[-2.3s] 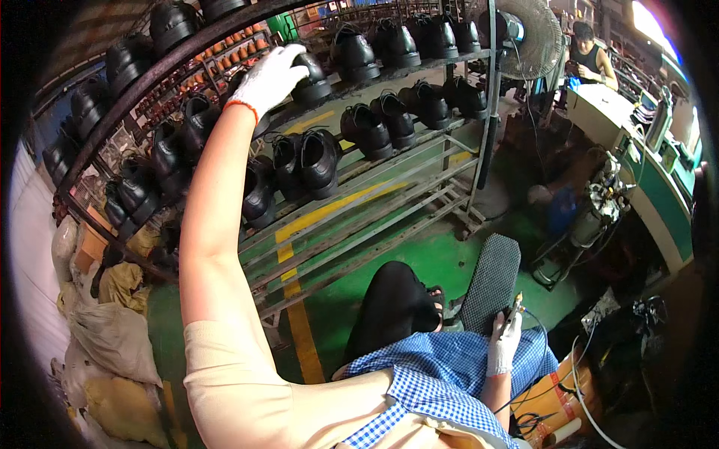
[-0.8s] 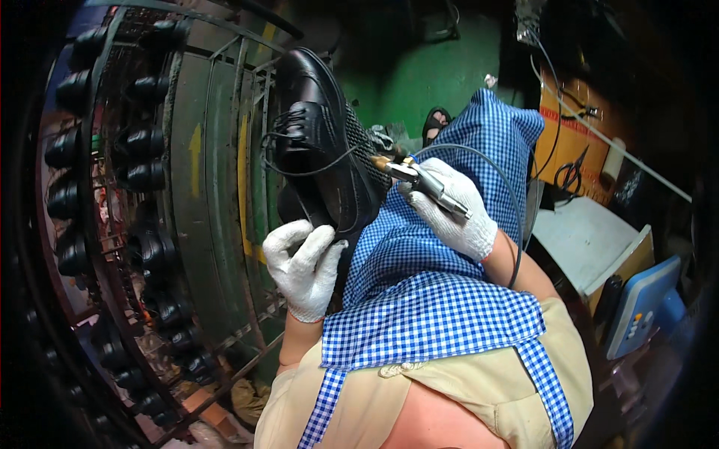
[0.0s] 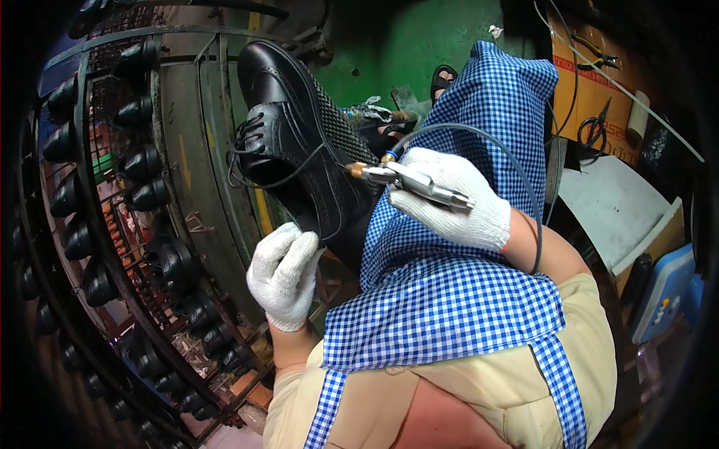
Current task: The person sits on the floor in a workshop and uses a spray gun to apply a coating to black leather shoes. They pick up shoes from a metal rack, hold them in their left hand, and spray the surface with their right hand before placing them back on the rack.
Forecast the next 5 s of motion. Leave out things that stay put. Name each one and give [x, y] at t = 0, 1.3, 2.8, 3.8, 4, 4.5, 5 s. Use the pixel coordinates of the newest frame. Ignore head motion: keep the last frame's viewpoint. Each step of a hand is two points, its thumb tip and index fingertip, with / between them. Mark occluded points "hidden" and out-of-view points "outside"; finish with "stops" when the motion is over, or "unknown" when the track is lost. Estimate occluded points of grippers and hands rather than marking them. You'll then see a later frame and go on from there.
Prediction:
black leather shoe: [294, 140] [296, 142] [287, 142] [298, 140] [323, 132] [319, 107] [281, 131]
metal spray gun with hose: [410, 182] [366, 115] [407, 179] [449, 205] [459, 197] [414, 83] [370, 134]
rotating shoe stand with textured pad: [343, 135] [334, 120] [336, 133] [346, 121] [342, 102] [329, 93] [316, 83]
left hand: [318, 248]/[312, 237] [338, 247]/[325, 229] [319, 247]/[309, 239] [335, 231]/[332, 205] [347, 189]/[343, 170] [315, 31]/[274, 43] [197, 148]/[193, 141]
right hand: [390, 203]/[393, 186] [345, 140]/[359, 113] [387, 197]/[388, 184] [426, 223]/[438, 215] [434, 214]/[447, 207] [388, 97]/[393, 88] [349, 151]/[352, 134]

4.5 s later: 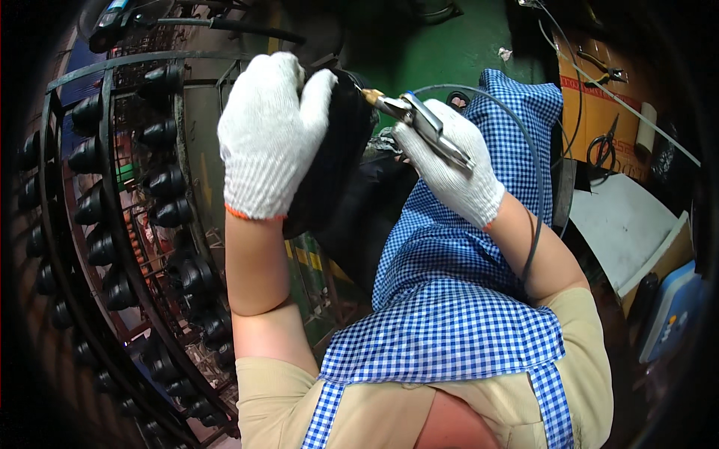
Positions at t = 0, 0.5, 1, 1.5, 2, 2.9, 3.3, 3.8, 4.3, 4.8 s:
black leather shoe: [331, 146] [298, 166] [310, 178] [311, 164] [308, 164] [301, 169] [306, 163] [315, 161] [311, 171] [300, 171]
metal spray gun with hose: [418, 121] [379, 169] [432, 222] [473, 214] [401, 138] [427, 161] [405, 157] [465, 234] [449, 242] [429, 215]
rotating shoe stand with textured pad: [341, 131] [329, 122] [348, 149] [367, 129] [346, 194] [348, 153] stops
left hand: [326, 76]/[288, 87] [222, 179]/[217, 171] [334, 257]/[333, 238] [367, 211]/[381, 165] [324, 89]/[287, 72] [217, 202]/[219, 199] [343, 262]/[329, 239] [368, 232]/[354, 221] [359, 225]/[348, 224] [358, 236]/[348, 235]
right hand: [393, 136]/[398, 126] [360, 185]/[363, 169] [416, 239]/[421, 225] [451, 225]/[462, 218] [381, 150]/[385, 141] [410, 170]/[413, 157] [393, 169]/[407, 170] [446, 255]/[444, 244] [429, 258]/[427, 247] [405, 231]/[416, 226]

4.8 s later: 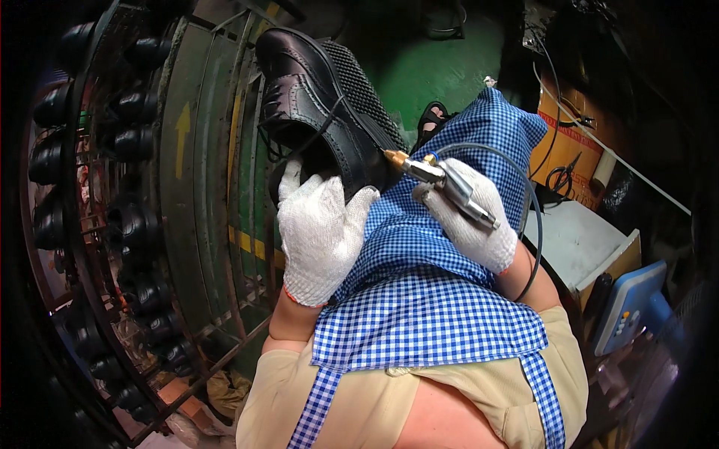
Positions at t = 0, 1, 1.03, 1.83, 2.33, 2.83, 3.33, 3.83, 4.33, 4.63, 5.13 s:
black leather shoe: [315, 114] [316, 114] [315, 114] [300, 126] [301, 123] [306, 130] [87, 259] [68, 195] stops
metal spray gun with hose: [443, 183] [410, 166] [414, 169] [429, 212] [425, 180] [420, 120] [431, 105] [456, 129] [440, 185] [429, 193] [411, 174]
left hand: [371, 191]/[358, 188] [347, 208]/[338, 187] [347, 209]/[337, 186] [346, 207]/[337, 188] [349, 208]/[342, 192] [333, 239]/[290, 235] [111, 301]/[106, 319] [149, 237]/[130, 236] [410, 162]/[387, 134] [388, 145]/[365, 126] [381, 152]/[384, 146]
right hand: [418, 194]/[426, 193] [397, 164]/[401, 158] [401, 168]/[404, 162] [411, 226]/[415, 224] [407, 190]/[413, 190] [405, 139]/[408, 124] [412, 117]/[421, 107] [440, 137]/[442, 135] [427, 196]/[431, 184] [416, 205]/[422, 192] [407, 187]/[407, 175]

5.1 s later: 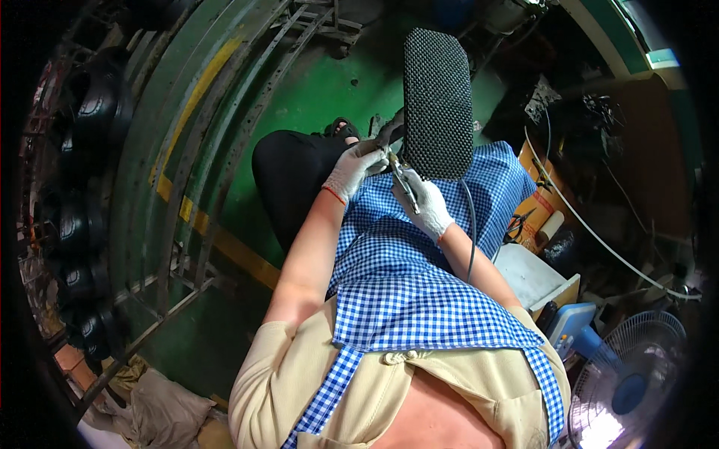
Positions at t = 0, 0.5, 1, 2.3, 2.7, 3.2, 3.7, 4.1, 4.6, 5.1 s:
metal spray gun with hose: [402, 182] [398, 186] [379, 174] [397, 183] [387, 186] [460, 181] [459, 122] [451, 126] [458, 126] [451, 128]
left hand: [380, 152]/[385, 147] [373, 153]/[384, 139] [357, 140]/[365, 136] [366, 141]/[373, 140] [361, 138]/[364, 136] [310, 144]/[312, 139] unknown
right hand: [395, 192]/[398, 181] [390, 196]/[390, 185] [374, 178]/[377, 171] [385, 176]/[380, 160] [390, 194]/[384, 177] [442, 187]/[442, 182] [435, 129]/[450, 118] [430, 135]/[447, 123] [437, 132]/[453, 119] [440, 129]/[445, 117]

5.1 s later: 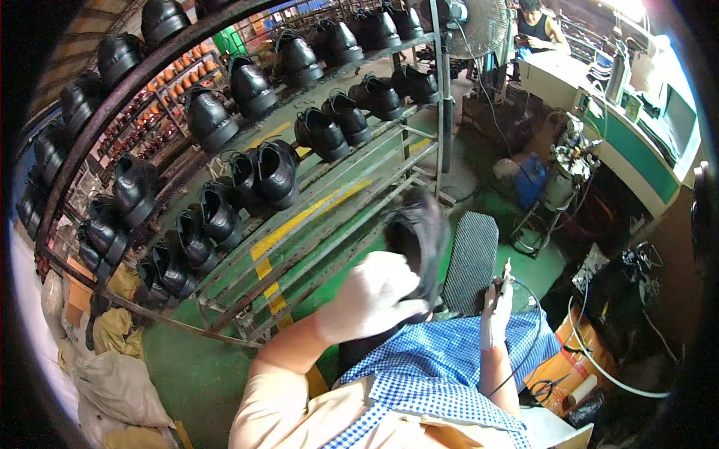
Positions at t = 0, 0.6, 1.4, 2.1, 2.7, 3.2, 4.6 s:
black leather shoe: [416, 247] [478, 246] [449, 254] [443, 253] [443, 253] [449, 257] [470, 267]
metal spray gun with hose: [501, 287] [504, 291] [479, 304] [492, 322] [489, 319] [484, 343] [511, 315]
rotating shoe stand with textured pad: [472, 264] [472, 264] [472, 264] [472, 264] [472, 264] [477, 289] [493, 283]
left hand: [423, 313]/[412, 287] [479, 314]/[476, 309] [421, 314]/[427, 300] [414, 313]/[429, 307] [411, 313]/[429, 309] [425, 316]/[448, 315] [464, 322]/[495, 315]
right hand: [493, 287]/[498, 279] [494, 293]/[499, 284] [471, 304]/[477, 299] [481, 321]/[480, 320] [477, 318]/[478, 316] [473, 342]/[474, 346] [498, 310]/[505, 303]

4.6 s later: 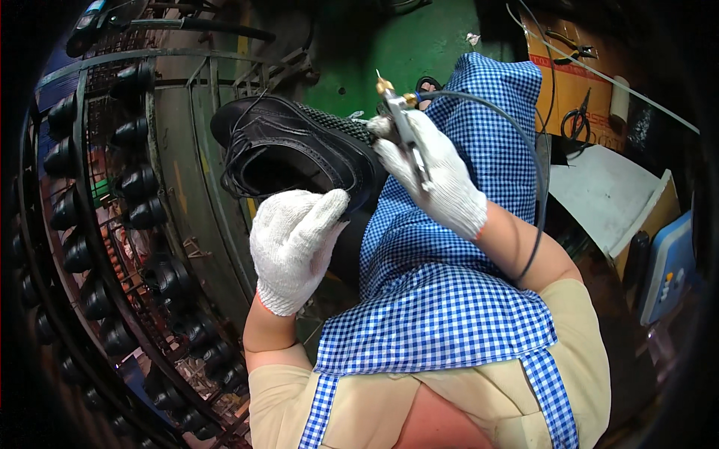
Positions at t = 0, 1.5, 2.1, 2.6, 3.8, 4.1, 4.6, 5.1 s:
black leather shoe: [294, 148] [290, 156] [288, 152] [300, 138] [273, 146] [281, 151] [278, 145] [322, 116]
metal spray gun with hose: [404, 131] [413, 154] [433, 196] [445, 180] [368, 171] [389, 192] [445, 200] [424, 124]
rotating shoe stand with textured pad: [340, 123] [334, 130] [333, 128] [341, 100] [305, 116] [308, 118] [298, 114] [309, 155]
left hand: [338, 223]/[345, 195] [320, 233]/[325, 218] [322, 227]/[330, 208] [333, 161]/[339, 126] [235, 195]/[221, 177] [296, 238]/[279, 212] [330, 207]/[347, 165] [339, 106]/[319, 70]
right hand: [372, 153]/[382, 126] [399, 168]/[404, 165] [412, 212]/[420, 205] [419, 190]/[425, 185] [351, 187]/[355, 175] [377, 206]/[387, 202] [424, 215]/[433, 207] [402, 133]/[404, 124]

